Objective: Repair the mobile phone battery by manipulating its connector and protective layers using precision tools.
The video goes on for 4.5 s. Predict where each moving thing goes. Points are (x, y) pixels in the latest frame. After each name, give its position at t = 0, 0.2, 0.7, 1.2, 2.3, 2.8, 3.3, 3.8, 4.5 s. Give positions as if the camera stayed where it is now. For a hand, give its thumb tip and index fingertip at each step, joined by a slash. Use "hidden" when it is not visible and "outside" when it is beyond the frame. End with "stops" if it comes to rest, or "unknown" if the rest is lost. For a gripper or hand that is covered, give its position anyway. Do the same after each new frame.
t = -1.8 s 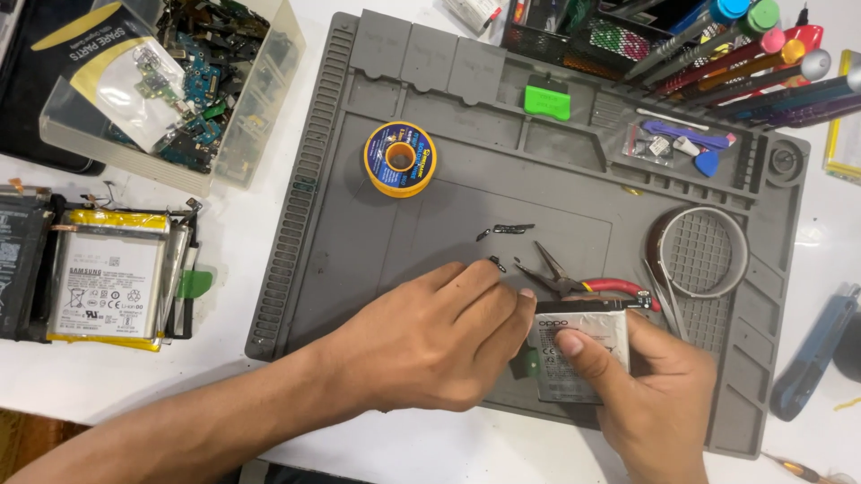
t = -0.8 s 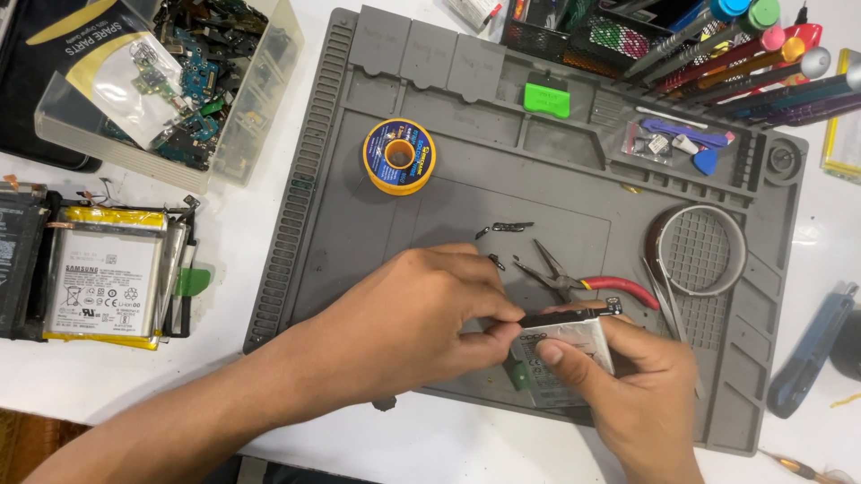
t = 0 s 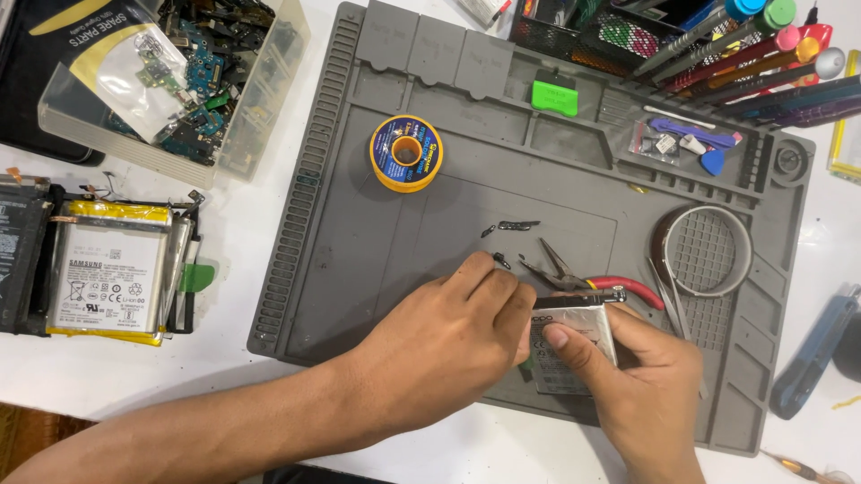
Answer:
silver Oppo phone battery: (572, 347) (571, 345) (568, 353) (566, 353) (566, 366) (577, 357) (578, 362) (584, 359) (588, 359)
left hand: (521, 319)/(504, 312) (515, 320)/(510, 308) (497, 341)/(495, 344) (510, 332)/(505, 329) (522, 328)/(523, 328) (539, 322)/(552, 304) (572, 347)/(574, 317) (565, 345)/(561, 333) (555, 335)/(559, 332)
right hand: (552, 331)/(554, 322) (552, 330)/(553, 329) (541, 348)/(547, 317) (543, 343)/(545, 326) (543, 343)/(553, 342) (550, 335)/(557, 335) (562, 347)/(568, 329) (587, 327)/(593, 317) (576, 327)/(584, 318)

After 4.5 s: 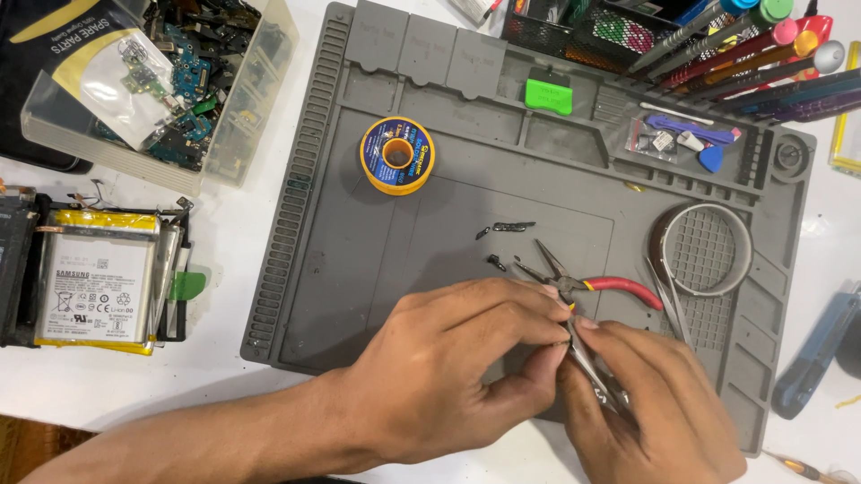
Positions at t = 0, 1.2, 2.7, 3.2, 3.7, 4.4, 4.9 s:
silver Oppo phone battery: (587, 366) (579, 376) (549, 357) (547, 358) (553, 356) (551, 355) (540, 327)
left hand: (552, 342)/(556, 340) (571, 350)/(584, 332) (519, 322)/(511, 322) (512, 328)/(496, 338) (519, 323)/(521, 308) (512, 322)/(498, 326) (520, 309)/(522, 297)
right hand: (574, 331)/(583, 322) (545, 374)/(578, 354) (526, 356)/(546, 343) (524, 362)/(538, 346) (530, 354)/(544, 339) (524, 354)/(545, 338) (804, 295)/(837, 308)

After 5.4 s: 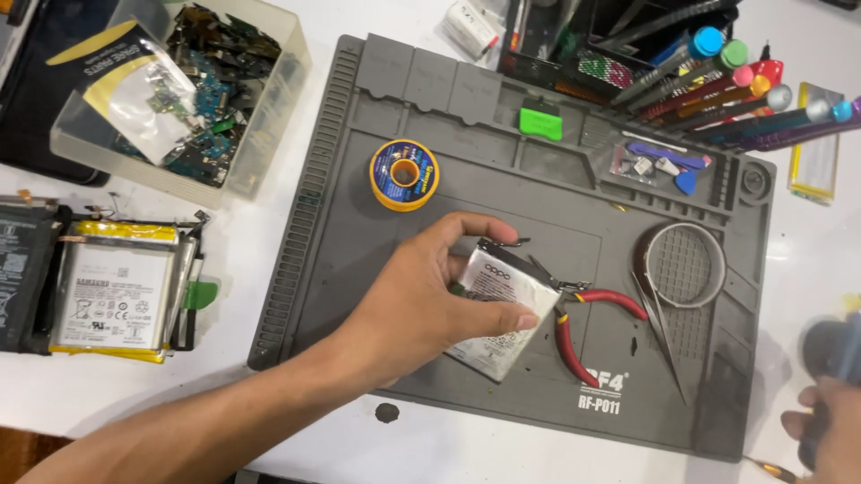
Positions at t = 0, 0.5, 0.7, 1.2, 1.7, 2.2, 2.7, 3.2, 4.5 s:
silver Oppo phone battery: (500, 312) (501, 302) (494, 308) (530, 346) (532, 347) (519, 322) (508, 317) (561, 333) (577, 332)
blue utility knife: (834, 383) (745, 369) (676, 371) (663, 330) (661, 328) (678, 371) (580, 375) (662, 341) (569, 370)
left hand: (530, 320)/(512, 244) (506, 263)/(545, 265) (500, 260)/(529, 289) (544, 365)/(566, 300) (552, 361)/(560, 303) (539, 319)/(545, 270) (499, 254)/(495, 280) (528, 329)/(519, 320) (530, 329)/(528, 329)
right hand: (823, 379)/(803, 400) (748, 407)/(718, 350) (672, 380)/(670, 348) (583, 331)/(597, 311) (593, 340)/(594, 324) (681, 388)/(666, 328) (523, 345)/(569, 297) (629, 330)/(625, 289) (554, 364)/(561, 322)

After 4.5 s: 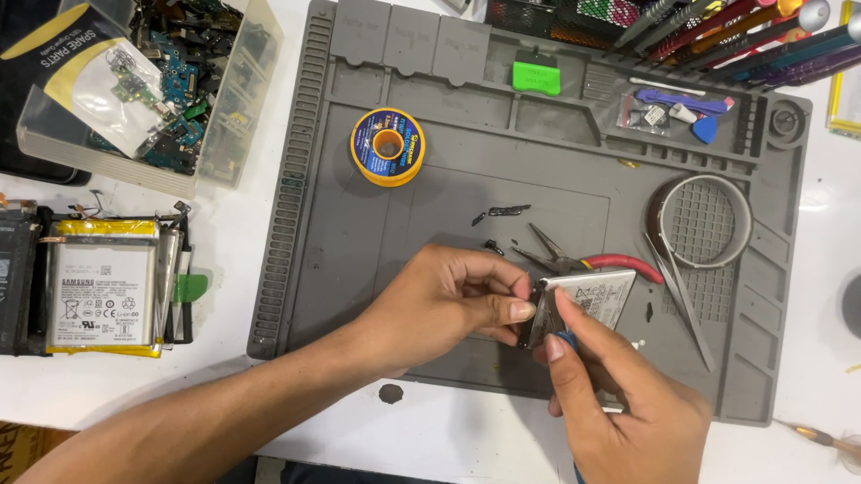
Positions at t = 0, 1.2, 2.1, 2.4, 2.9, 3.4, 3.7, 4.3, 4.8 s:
silver Oppo phone battery: (581, 309) (582, 291) (572, 282) (570, 282) (607, 336) (573, 314) (569, 318) (560, 308) (565, 321)
blue utility knife: (568, 352) (559, 359) (562, 370) (558, 370) (640, 375) (743, 380) stops
left hand: (531, 309)/(529, 308) (526, 295)/(527, 294) (525, 287)/(521, 287) (526, 288)/(520, 289) (547, 331)/(540, 334) (522, 313)/(528, 310) (512, 321)/(473, 332) (510, 307)/(483, 326) (507, 307)/(472, 326)
right hand: (558, 344)/(563, 299) (553, 355)/(564, 320) (554, 367)/(561, 332) (553, 373)/(556, 336) (721, 338)/(793, 302) (560, 303)/(585, 278) (554, 310)/(579, 292) (548, 301)/(570, 285) (541, 310)/(566, 296)

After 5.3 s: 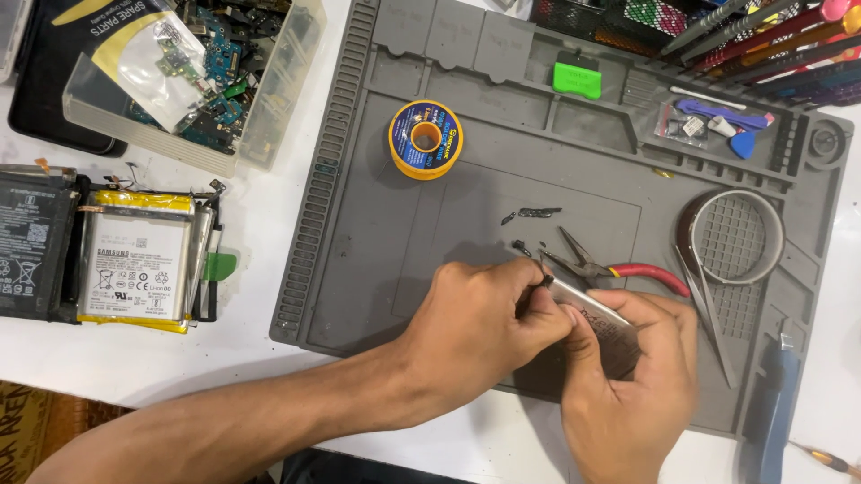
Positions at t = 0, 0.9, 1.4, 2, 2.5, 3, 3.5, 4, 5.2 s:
silver Oppo phone battery: (593, 327) (574, 301) (595, 311) (600, 301) (598, 293) (594, 284) (592, 282) (595, 289) (599, 367)
blue utility knife: (775, 401) (775, 401) (822, 390) (572, 359) (564, 351) (561, 362) (561, 373) (733, 447) (779, 399)
left hand: (545, 302)/(523, 316) (514, 292)/(476, 291) (530, 289)/(495, 313) (527, 288)/(501, 317) (530, 285)/(521, 321) (532, 276)/(523, 318) (531, 274)/(513, 314) (526, 282)/(529, 319) (544, 327)/(544, 324)
right hand: (573, 306)/(599, 293) (810, 341)/(848, 351) (793, 389)/(828, 379) (568, 350)/(569, 322) (559, 347)/(559, 318) (555, 361)/(556, 330) (555, 373)/(554, 345) (727, 433)/(735, 402) (590, 344)/(599, 347)

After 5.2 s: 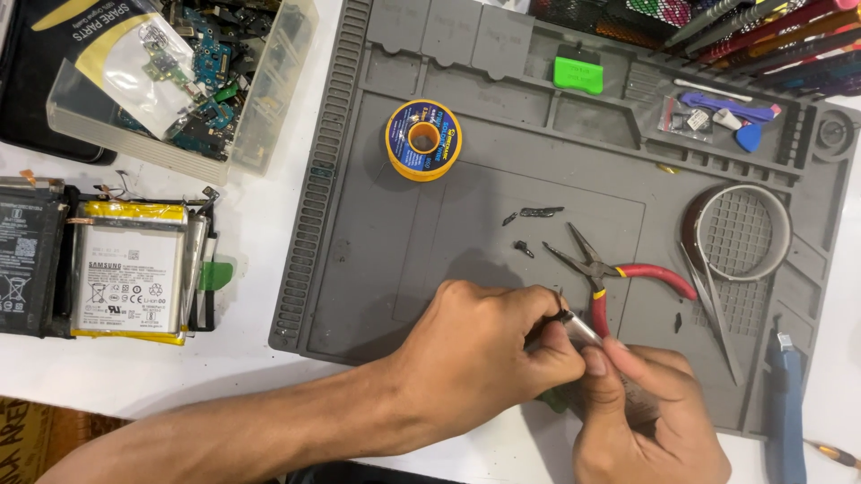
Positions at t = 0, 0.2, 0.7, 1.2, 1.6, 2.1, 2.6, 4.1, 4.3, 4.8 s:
silver Oppo phone battery: (603, 370) (604, 368) (594, 363) (578, 337) (552, 327) (555, 328) (528, 269) (545, 307) (538, 307) (547, 311)
metal tweezers: (713, 311) (713, 311) (713, 311) (713, 311) (713, 311) (713, 311) (713, 311) (637, 312) (641, 323) (647, 326)
left hand: (546, 330)/(546, 326) (549, 328)/(533, 339) (541, 322)/(524, 333) (576, 322)/(570, 329) (571, 311)/(571, 322) (578, 324)/(557, 338) (547, 258)/(553, 247) (558, 294)/(567, 297) (542, 299)/(552, 305) (553, 307)/(577, 294)
right hand: (593, 347)/(602, 349) (593, 343)/(603, 342) (577, 342)/(600, 325) (714, 375)/(742, 331) (629, 341)/(627, 317) (613, 337)/(616, 329) (827, 346)/(828, 341) (642, 328)/(654, 305) (633, 330)/(651, 292) (643, 331)/(658, 303)

